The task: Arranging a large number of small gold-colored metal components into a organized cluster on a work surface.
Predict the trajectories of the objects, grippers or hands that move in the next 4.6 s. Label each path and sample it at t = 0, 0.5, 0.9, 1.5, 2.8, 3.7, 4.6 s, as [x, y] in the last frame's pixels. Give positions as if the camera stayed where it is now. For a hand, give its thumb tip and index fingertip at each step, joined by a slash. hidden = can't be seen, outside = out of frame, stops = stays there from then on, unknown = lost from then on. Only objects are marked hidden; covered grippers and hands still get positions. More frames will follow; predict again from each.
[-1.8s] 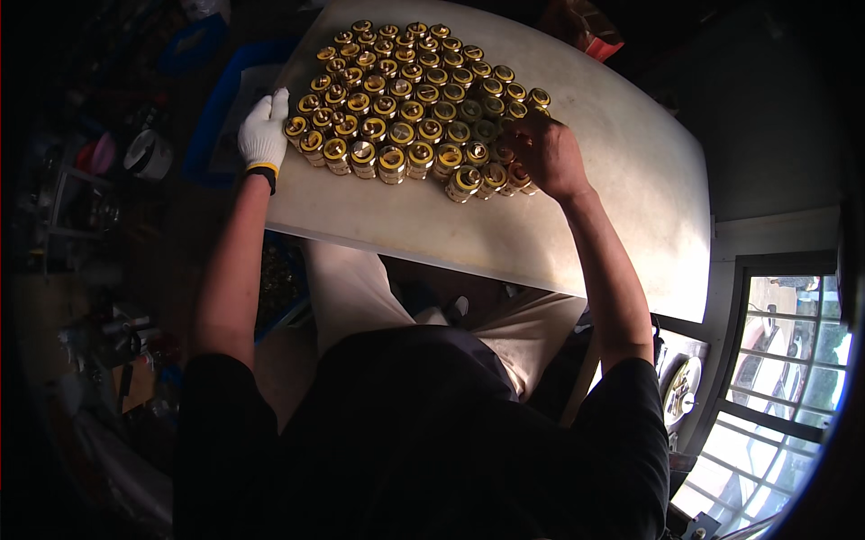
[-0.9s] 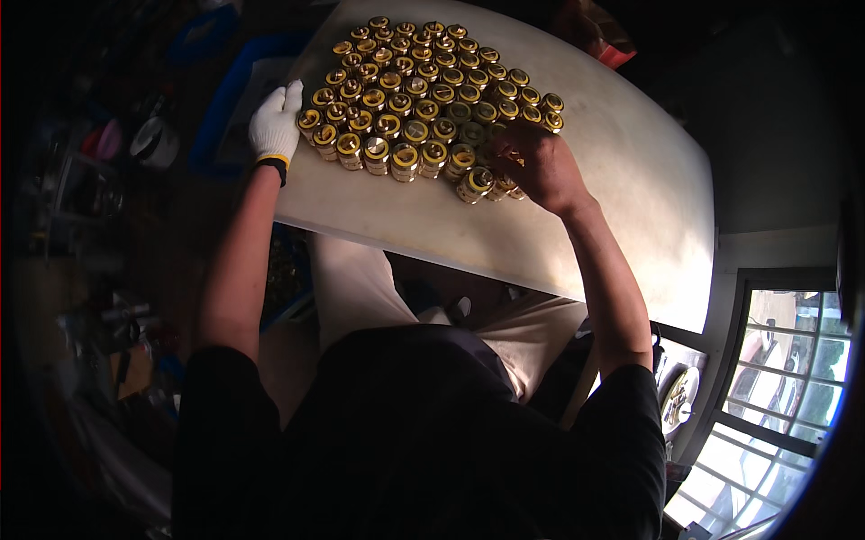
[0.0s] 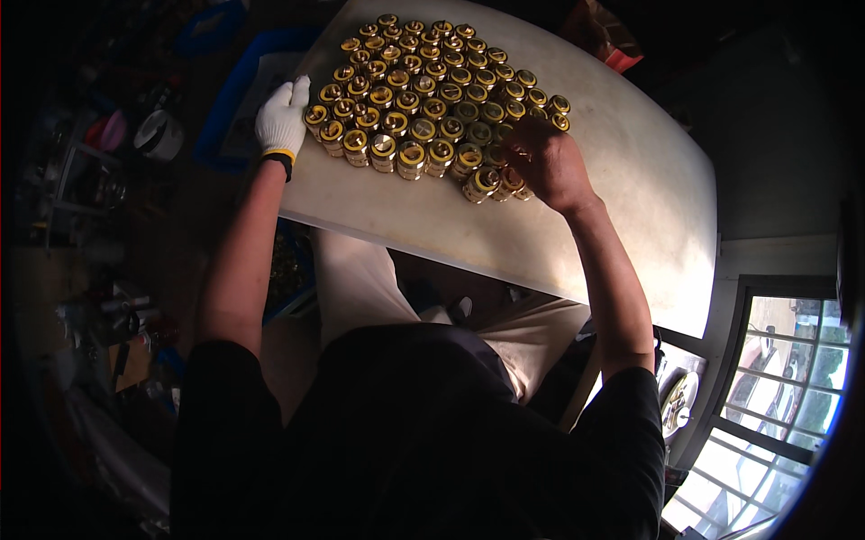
right hand: [507, 156]/[508, 152] [478, 147]/[480, 146] [478, 148]/[480, 144] [494, 180]/[490, 166] [518, 180]/[518, 175] [558, 118]/[562, 115] [567, 134]/[561, 125]

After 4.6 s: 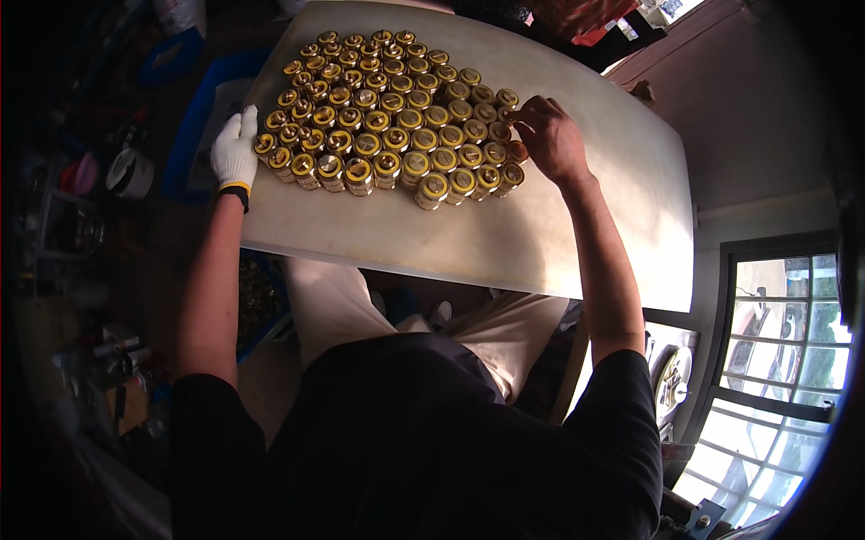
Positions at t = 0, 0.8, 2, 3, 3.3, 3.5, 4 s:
small brass valve insert: [292, 67] [292, 67] hidden [307, 51] stops
left hand: [253, 106]/[251, 119] [253, 106]/[251, 123] [296, 58]/[295, 59] [304, 44]/[302, 49] [322, 46]/[313, 48] [321, 47]/[311, 47] [314, 37]/[309, 42]
right hand: [519, 126]/[512, 118] [494, 180]/[494, 172] [545, 123]/[548, 125] stops

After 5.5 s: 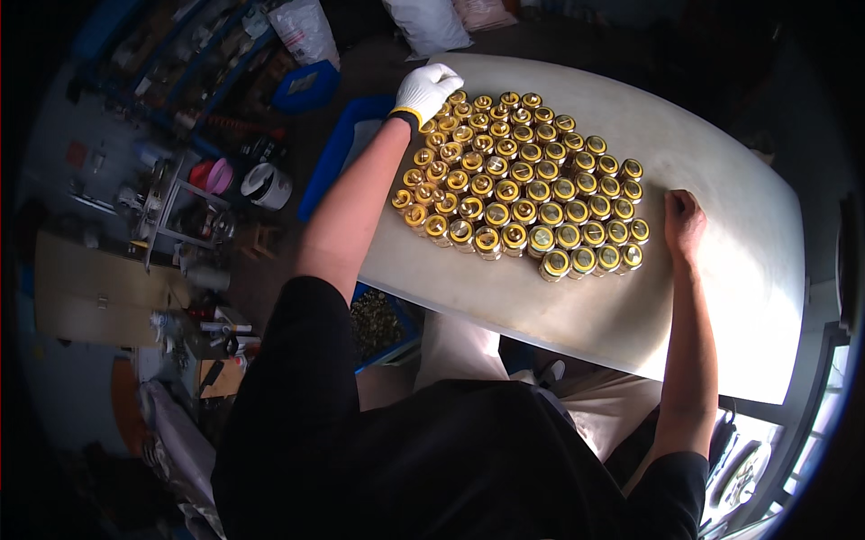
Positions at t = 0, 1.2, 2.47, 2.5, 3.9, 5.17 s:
left hand: [463, 88]/[460, 89] [440, 116]/[461, 109] [450, 111]/[445, 110] [453, 111]/[447, 110] [463, 121]/[452, 119] [438, 126]/[431, 127]

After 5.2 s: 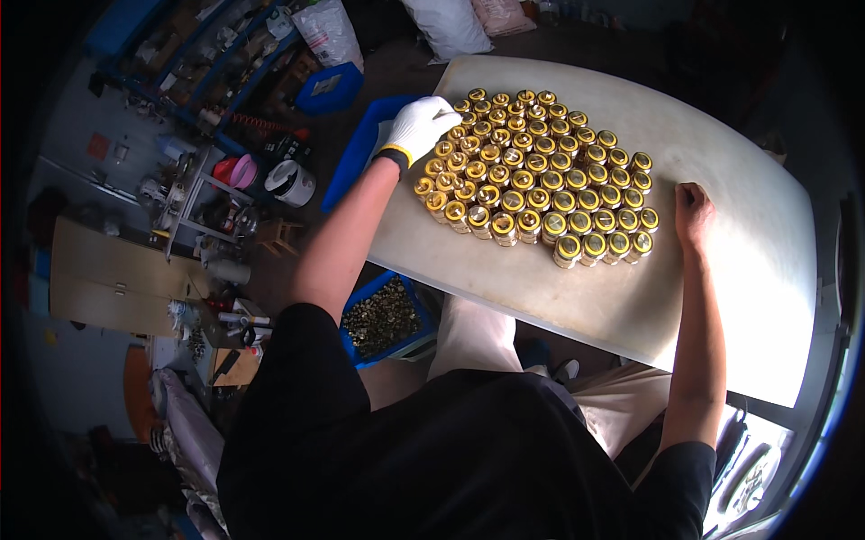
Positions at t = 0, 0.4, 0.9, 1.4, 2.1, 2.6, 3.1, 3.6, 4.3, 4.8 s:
left hand: [459, 122]/[452, 123] [463, 131]/[456, 129] [458, 123]/[451, 122] [454, 123]/[444, 126] [452, 119]/[441, 122] [454, 139]/[441, 138] [442, 148]/[430, 144] [446, 148]/[441, 146] [449, 145]/[445, 143] [444, 163]/[440, 159]

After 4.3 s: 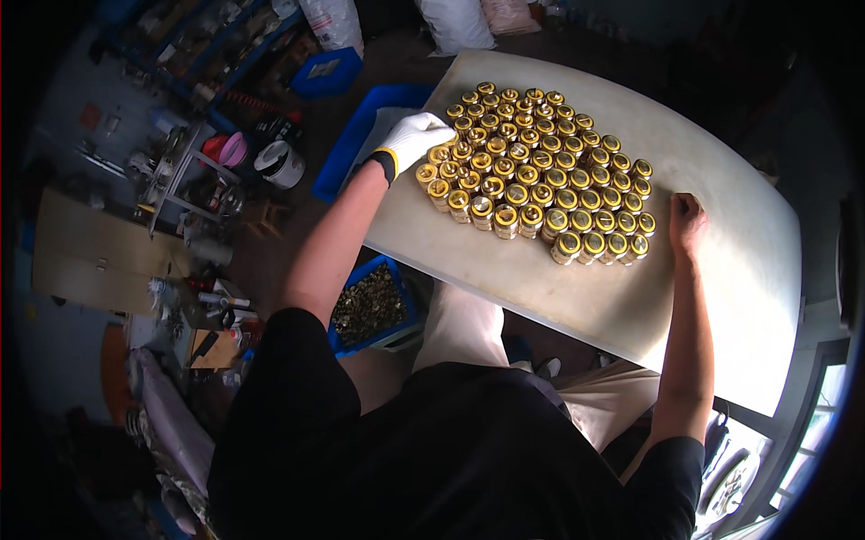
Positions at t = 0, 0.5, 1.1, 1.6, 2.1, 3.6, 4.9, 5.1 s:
left hand: [452, 135]/[447, 133] [447, 152]/[443, 148] [441, 143]/[438, 142] [443, 150]/[437, 144] [441, 146]/[434, 147] [447, 169]/[448, 163] [430, 167]/[447, 161] [428, 170]/[444, 167]

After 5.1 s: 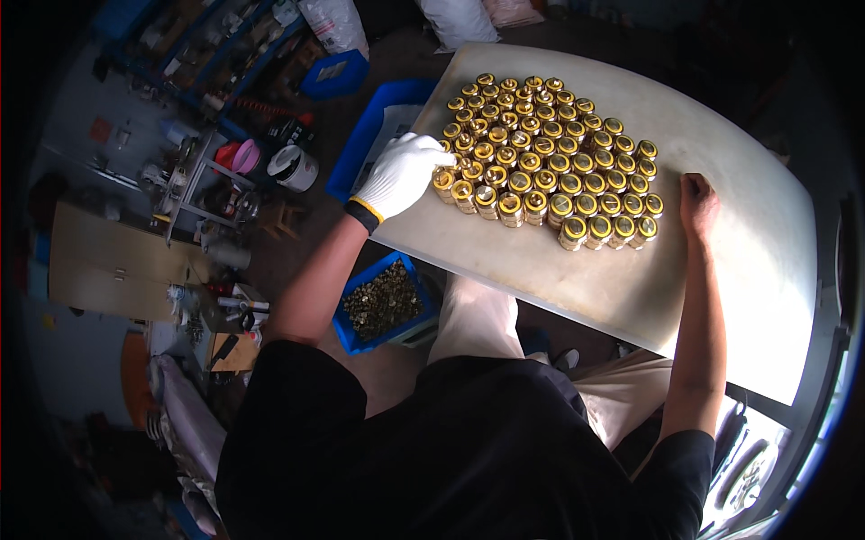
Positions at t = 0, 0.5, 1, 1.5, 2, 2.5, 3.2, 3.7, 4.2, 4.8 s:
left hand: [432, 163]/[449, 160] [435, 163]/[453, 156] [463, 159]/[474, 152] [474, 168]/[474, 159] [456, 180]/[473, 170] [453, 177]/[470, 164] [442, 192]/[453, 174] [433, 197]/[441, 177] [468, 211]/[483, 189] [475, 197]/[489, 178]

